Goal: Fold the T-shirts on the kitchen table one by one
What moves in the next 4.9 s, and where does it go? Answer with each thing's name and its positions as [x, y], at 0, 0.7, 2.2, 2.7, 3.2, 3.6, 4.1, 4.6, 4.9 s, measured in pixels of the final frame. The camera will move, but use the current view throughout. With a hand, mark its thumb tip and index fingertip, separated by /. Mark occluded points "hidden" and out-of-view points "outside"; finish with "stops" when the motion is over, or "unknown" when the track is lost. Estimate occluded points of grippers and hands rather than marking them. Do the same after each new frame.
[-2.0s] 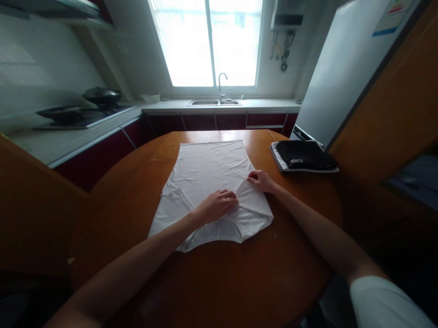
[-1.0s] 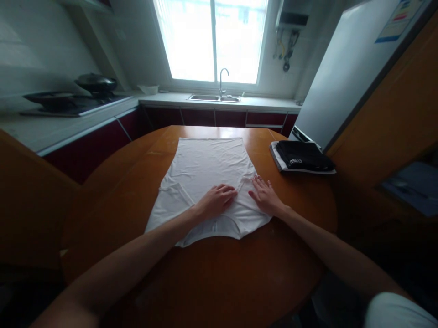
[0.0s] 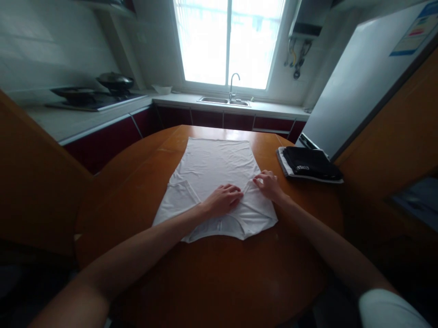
left hand: [239, 201]/[245, 198] [218, 174]/[224, 171] [189, 181]/[185, 174] [199, 189]/[193, 179] [199, 188]/[193, 177] [197, 187]/[193, 177] [197, 188]/[193, 178] [197, 185]/[194, 177] [197, 182]/[196, 174]
right hand: [254, 180]/[255, 180] [257, 175]/[255, 170] [244, 190]/[251, 179] [240, 194]/[247, 182] stops

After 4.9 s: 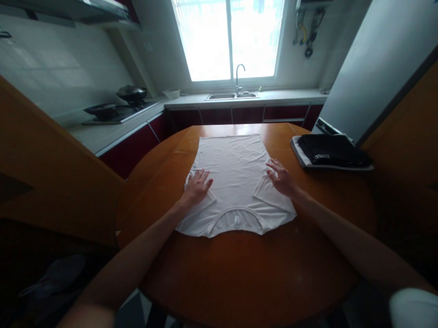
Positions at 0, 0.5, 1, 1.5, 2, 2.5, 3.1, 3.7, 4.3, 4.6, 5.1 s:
left hand: [211, 178]/[209, 171] [188, 168]/[189, 164] [215, 186]/[215, 176] stops
right hand: [268, 170]/[265, 163] [260, 181]/[257, 173] [263, 179]/[259, 171] [258, 184]/[254, 175] [256, 190]/[256, 193] [255, 187]/[252, 187] [268, 184]/[262, 179] [295, 214]/[282, 194] [281, 187]/[277, 170] [255, 194]/[253, 180] [258, 188]/[262, 177]

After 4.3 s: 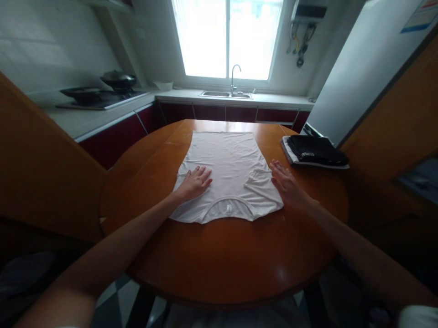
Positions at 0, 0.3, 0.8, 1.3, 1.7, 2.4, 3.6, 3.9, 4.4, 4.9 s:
left hand: [210, 180]/[211, 172] [210, 179]/[211, 170] [207, 177]/[202, 169] [208, 178]/[205, 168] [204, 190]/[210, 183] [170, 220]/[176, 222] [169, 191]/[168, 192] [184, 167]/[181, 170] [181, 165]/[179, 166] [186, 161]/[185, 162]
right hand: [271, 178]/[268, 163] [247, 186]/[245, 173] [250, 181]/[254, 171] [251, 182]/[250, 173] [254, 187]/[251, 188] [275, 209]/[270, 208] [277, 181]/[278, 183] [261, 161]/[263, 165] [258, 157]/[261, 162] [256, 158]/[259, 162]

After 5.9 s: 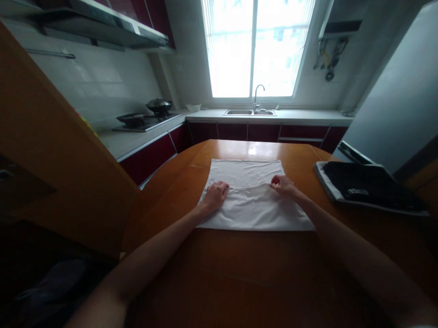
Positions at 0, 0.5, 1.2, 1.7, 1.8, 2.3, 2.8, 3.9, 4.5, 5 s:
left hand: [226, 190]/[230, 188] [239, 205]/[237, 192] [218, 188]/[218, 179] [208, 189]/[206, 190] [207, 188]/[207, 189] [226, 195]/[225, 186] [231, 200]/[227, 187] [247, 218]/[249, 201] unknown
right hand: [270, 185]/[271, 186] [260, 200]/[262, 189] [278, 191]/[276, 182] [296, 184]/[294, 184] [293, 185]/[293, 185] [279, 192]/[277, 183] [273, 198]/[276, 188] [254, 217]/[255, 198] [276, 214]/[280, 199] [282, 212]/[281, 199]

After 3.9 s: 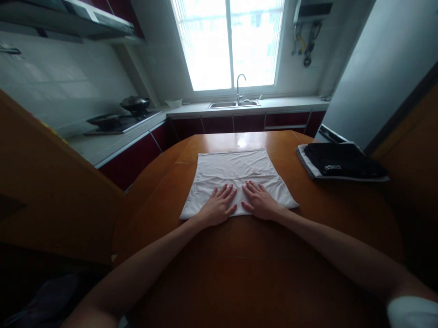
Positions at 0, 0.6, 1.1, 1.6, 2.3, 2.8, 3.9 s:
white T-shirt: [235, 181] [237, 182] [238, 184] [236, 185] [238, 190] [243, 240] [242, 205]
right hand: [243, 203]/[242, 186] [263, 198]/[266, 184] [268, 195]/[267, 184] [282, 206]/[275, 195] [301, 210]/[297, 214] [345, 228]/[341, 232] [280, 174]/[279, 176]

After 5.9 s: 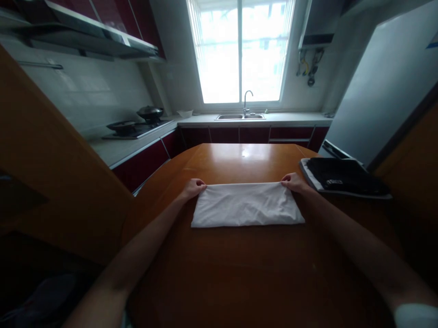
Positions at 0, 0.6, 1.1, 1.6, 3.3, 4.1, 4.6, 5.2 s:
white T-shirt: [246, 204] [246, 205] [249, 204] [247, 203] [248, 203] [238, 206] [236, 206] [221, 206]
left hand: [208, 186]/[205, 186] [228, 199]/[225, 188] [249, 199]/[248, 188] [249, 197]/[248, 188] [216, 189]/[215, 182] [251, 201]/[251, 187] [244, 202]/[243, 187] [210, 206]/[214, 191]
right hand: [281, 183]/[281, 182] [264, 198]/[265, 186] [263, 193]/[267, 184] [254, 197]/[255, 186] [284, 194]/[286, 190] [264, 196]/[261, 185] [260, 195]/[253, 193] [244, 225]/[232, 212]

